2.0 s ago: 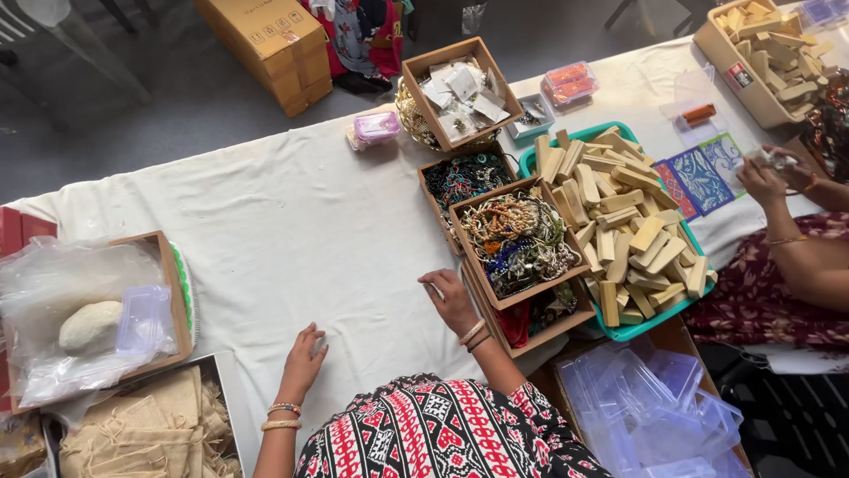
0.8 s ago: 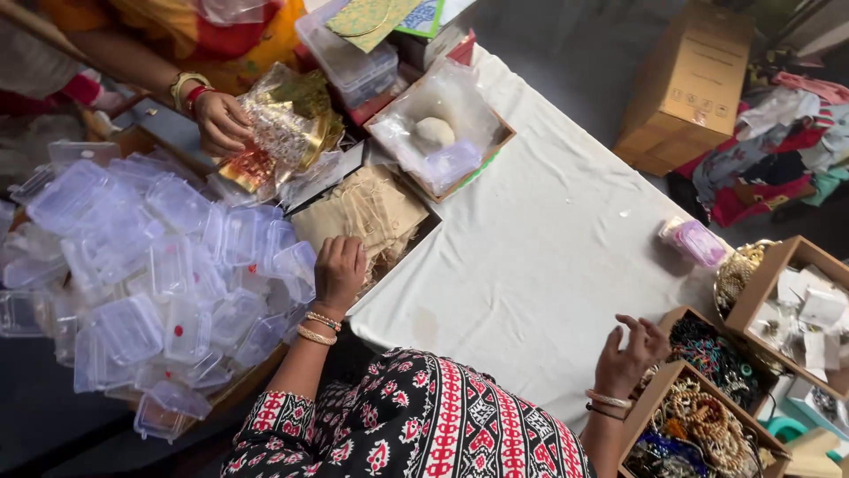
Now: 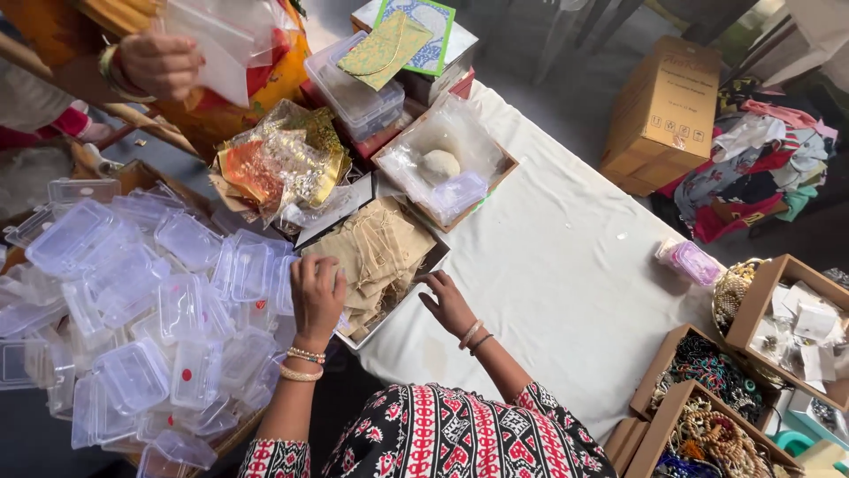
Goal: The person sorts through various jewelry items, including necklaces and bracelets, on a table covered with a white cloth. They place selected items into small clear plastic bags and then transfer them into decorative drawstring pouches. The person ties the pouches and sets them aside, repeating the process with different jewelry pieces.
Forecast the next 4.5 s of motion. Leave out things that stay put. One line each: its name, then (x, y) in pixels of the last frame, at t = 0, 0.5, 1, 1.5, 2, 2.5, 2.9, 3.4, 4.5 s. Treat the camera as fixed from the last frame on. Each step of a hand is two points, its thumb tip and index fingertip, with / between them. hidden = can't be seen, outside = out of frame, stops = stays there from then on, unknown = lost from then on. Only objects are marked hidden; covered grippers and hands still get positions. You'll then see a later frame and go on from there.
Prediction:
small clear plastic bag: hidden hidden hidden hidden (463, 108) (563, 224) (557, 362) (535, 354) (509, 300)
dark multicolored bead necklace: hidden hidden hidden hidden hidden hidden hidden (720, 383) (597, 334)
left hand: (341, 272)/(334, 262) (374, 86)/(380, 57) (430, 141)/(432, 121) (436, 139)/(442, 119) (435, 91)/(436, 89) (517, 220)/(525, 215) (537, 333)/(533, 327) (518, 322)/(513, 320) (572, 345)/(589, 325)
right hand: (418, 296)/(414, 280) (396, 281)/(391, 256) (446, 214)/(444, 208) (458, 183)/(467, 158) (459, 170)/(470, 148) (575, 258)/(571, 232) (562, 340)/(568, 330) (699, 392)/(727, 373) (624, 333)/(619, 330)

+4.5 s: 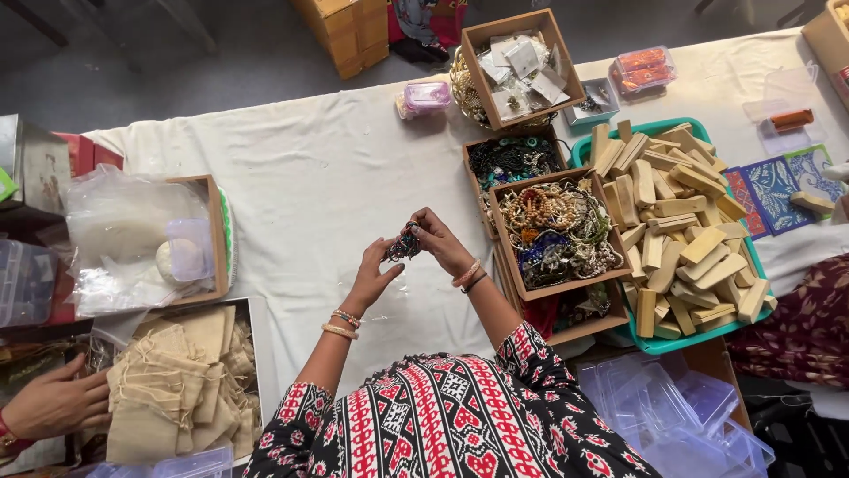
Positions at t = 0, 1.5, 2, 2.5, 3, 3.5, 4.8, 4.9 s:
small clear plastic bag: (377, 303) (377, 303) (377, 303) (377, 303) (377, 303) (314, 302) (357, 294) (358, 283)
dark multicolored bead necklace: (405, 243) (378, 250) (380, 237) (386, 236) (392, 233) (397, 239) (399, 255) (388, 259)
left hand: (402, 267)/(397, 240) (343, 273)/(334, 252) (373, 251)/(376, 244) (384, 234)/(388, 235) (384, 266)/(392, 247) (358, 314)/(326, 303) (360, 275)/(357, 272) (366, 272)/(359, 264)
right hand: (414, 226)/(411, 225) (385, 250)/(377, 244) (398, 224)/(388, 220) (392, 208)/(380, 214) (405, 214)/(377, 219) (392, 245)/(404, 228) (391, 248)/(392, 239) (387, 249)/(386, 241)

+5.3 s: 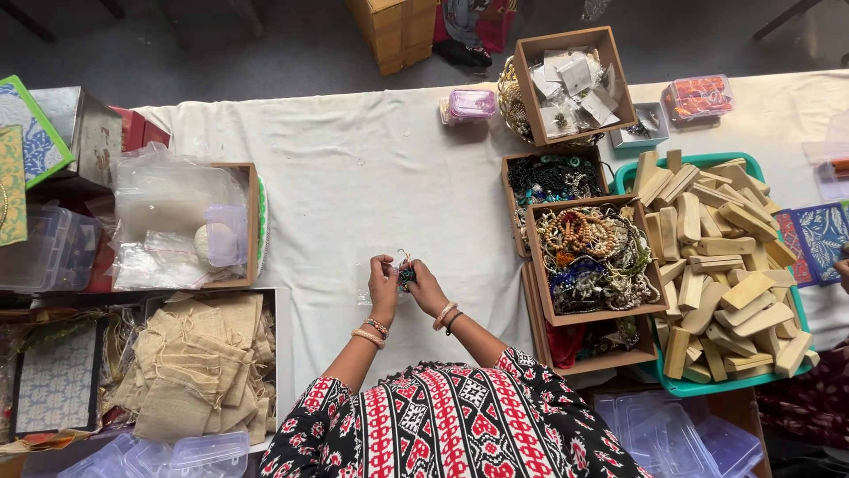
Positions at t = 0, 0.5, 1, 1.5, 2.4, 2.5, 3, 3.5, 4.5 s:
small clear plastic bag: (390, 279) (400, 269) (404, 263) (402, 264) (402, 250) (400, 253) (396, 256) (389, 263) (385, 281)
dark multicolored bead necklace: (406, 274) (404, 265) (406, 261) (402, 265) (405, 260) (402, 264) (400, 269) (393, 273) (392, 289)
left hand: (393, 269)/(390, 259) (402, 267)/(396, 255) (397, 270)/(387, 259) (393, 271)/(385, 259) (395, 272)/(369, 233) (393, 273)/(372, 237) (394, 279)/(386, 253) (389, 286)/(387, 264) (366, 266)/(370, 258)
right hand: (408, 282)/(406, 268) (411, 267)/(410, 248) (418, 252)/(426, 231) (409, 262)/(404, 251) (409, 265)/(419, 231) (410, 265)/(413, 232) (403, 274)/(403, 249) (400, 279)/(396, 257) (410, 263)/(401, 254)

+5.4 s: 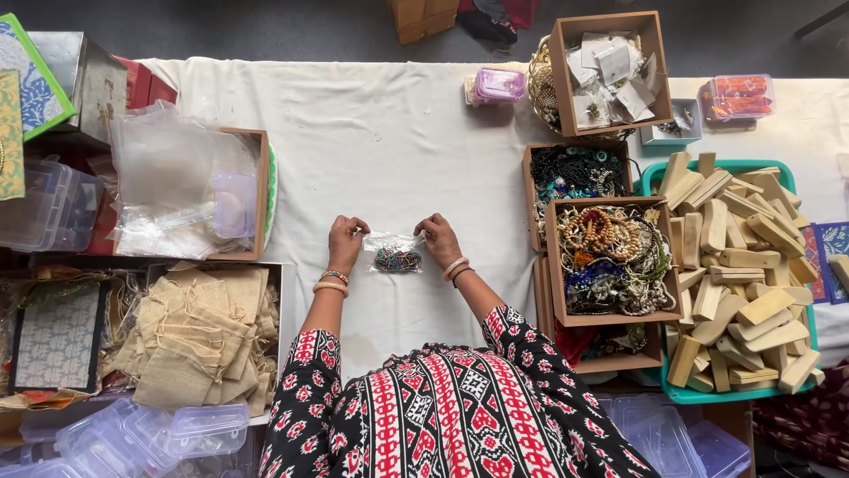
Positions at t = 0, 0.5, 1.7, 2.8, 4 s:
left hand: (360, 233)/(367, 229) (370, 221)/(372, 218) (382, 225)/(378, 222) (367, 241)/(372, 238) (342, 315)/(340, 301)
right hand: (427, 236)/(416, 233) (414, 225)/(418, 218) (416, 232)/(411, 224) (424, 250)/(418, 242) (410, 266)/(412, 252)

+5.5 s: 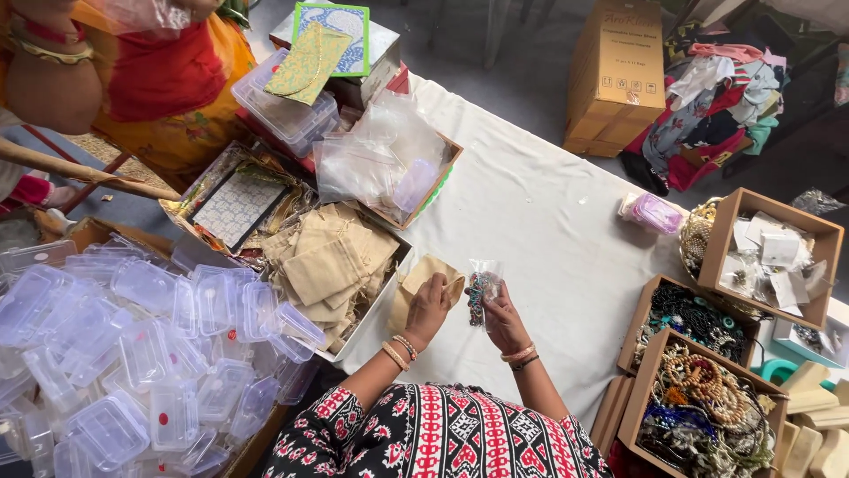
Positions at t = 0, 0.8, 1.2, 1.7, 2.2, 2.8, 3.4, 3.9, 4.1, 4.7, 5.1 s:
small clear plastic bag: (483, 292) (475, 321) (511, 323) (498, 311) (497, 314) (503, 320) (512, 309) (541, 333) (547, 336) (547, 330) (510, 332)
dark multicolored bead necklace: (479, 299) (475, 324) (509, 327) (496, 314) (497, 318) (501, 324) (510, 314) (538, 336) (545, 339) (545, 331) (510, 335)
beige burlap drawstring pouch: (422, 292) (419, 307) (417, 310) (314, 248) (326, 244) stops
shiny green-gold foil pouch: hidden hidden hidden hidden hidden (263, 177) (442, 243) (503, 289) (509, 287) (505, 281) (498, 279)
left hand: (444, 291)/(441, 281) (457, 305)/(452, 302) (409, 286)/(404, 284) (341, 274)/(339, 265) (252, 198)/(247, 182) (248, 164)/(246, 159) (447, 232)/(449, 231) (487, 272)/(484, 262) (493, 303)/(499, 287) (496, 315)/(493, 310) (500, 305)/(496, 303)
right hand: (485, 299)/(486, 270) (473, 322)/(472, 306) (512, 327)/(508, 305) (502, 314)/(501, 294) (501, 313)/(500, 296) (506, 319)/(506, 303) (516, 316)/(526, 289) (543, 335)/(542, 319) (547, 337)/(561, 320) (553, 334)/(557, 316) (512, 329)/(516, 312)

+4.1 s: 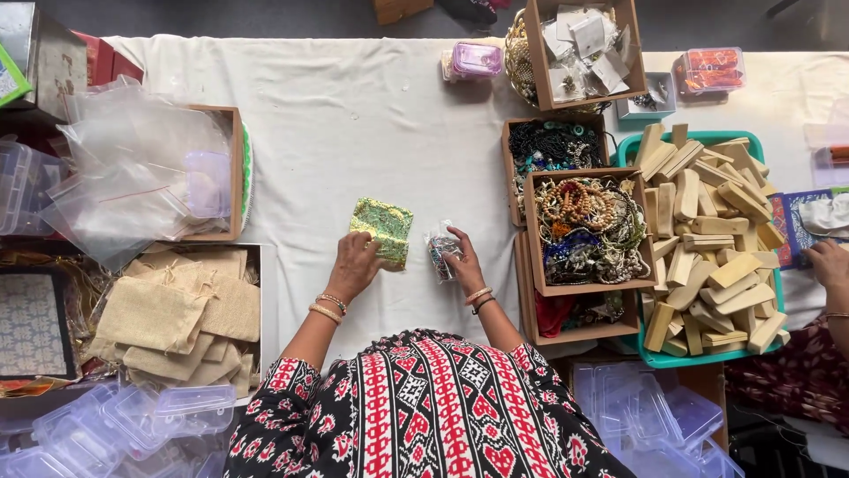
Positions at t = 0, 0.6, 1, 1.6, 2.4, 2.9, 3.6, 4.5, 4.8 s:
small clear plastic bag: (442, 252) (437, 250) (410, 267) (406, 267) (411, 261) (405, 259) (401, 255) (405, 254) hidden
dark multicolored bead necklace: (442, 255) (435, 251) (411, 270) (406, 267) hidden hidden hidden hidden hidden
shiny green-gold foil pouch: (381, 232) (378, 225) (371, 225) (370, 222) (368, 230) (377, 216) (407, 207) (398, 214) (397, 213)
left hand: (376, 256)/(371, 239) (389, 260)/(383, 258) (388, 249)/(384, 249) (392, 250)/(391, 247) (400, 263)/(404, 254) (387, 259)/(392, 248) (384, 247)/(380, 229) (387, 251)/(382, 253) (396, 256)/(391, 257)
right hand: (442, 254)/(445, 229) (442, 251)/(439, 230) (410, 264)/(406, 245) (406, 264)/(403, 249) (408, 239)/(413, 235) (404, 246)/(412, 238) (406, 243)/(411, 231) (411, 249)/(426, 234) (410, 240)/(429, 227)

